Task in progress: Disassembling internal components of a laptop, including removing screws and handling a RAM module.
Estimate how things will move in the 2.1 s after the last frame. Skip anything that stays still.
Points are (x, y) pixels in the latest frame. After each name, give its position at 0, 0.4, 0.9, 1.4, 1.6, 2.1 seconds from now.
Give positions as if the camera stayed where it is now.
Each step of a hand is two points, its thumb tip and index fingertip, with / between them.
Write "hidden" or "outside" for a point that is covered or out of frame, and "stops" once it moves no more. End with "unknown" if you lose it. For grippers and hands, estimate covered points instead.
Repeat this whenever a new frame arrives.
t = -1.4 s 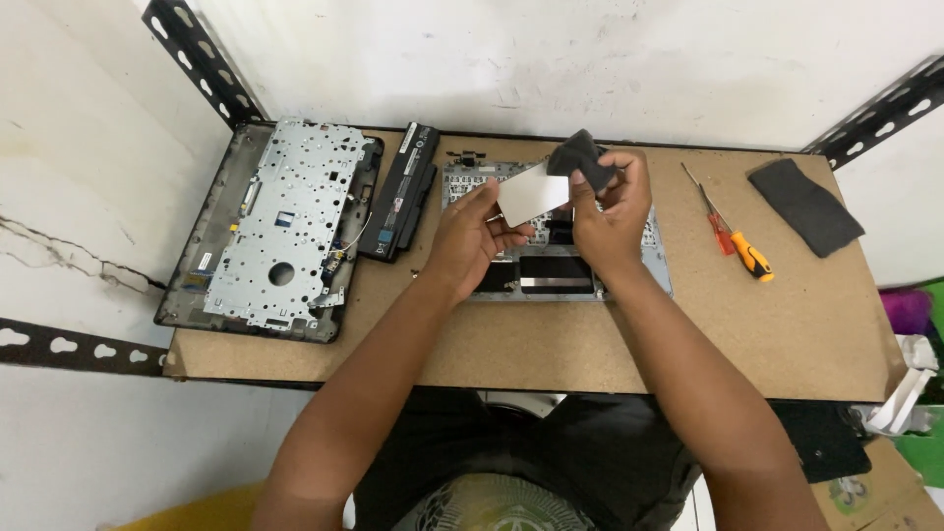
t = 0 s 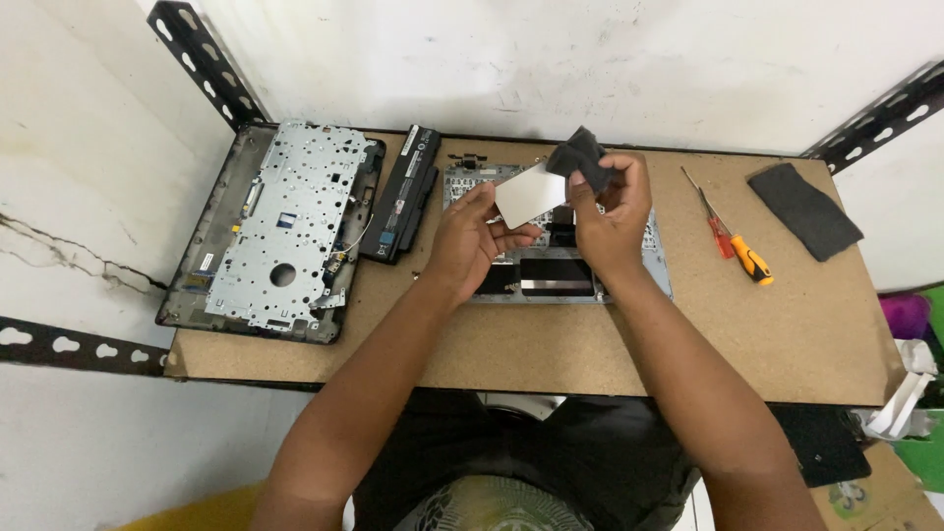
crumpled dark gray cloth: (581, 158) (596, 158) (564, 173) (549, 191) (552, 198) (530, 214)
right hand: (586, 172)/(602, 171) (593, 174)/(617, 168) (567, 183)/(564, 168) (533, 194)/(550, 188) (539, 197)/(550, 200) (522, 214)/(531, 220)

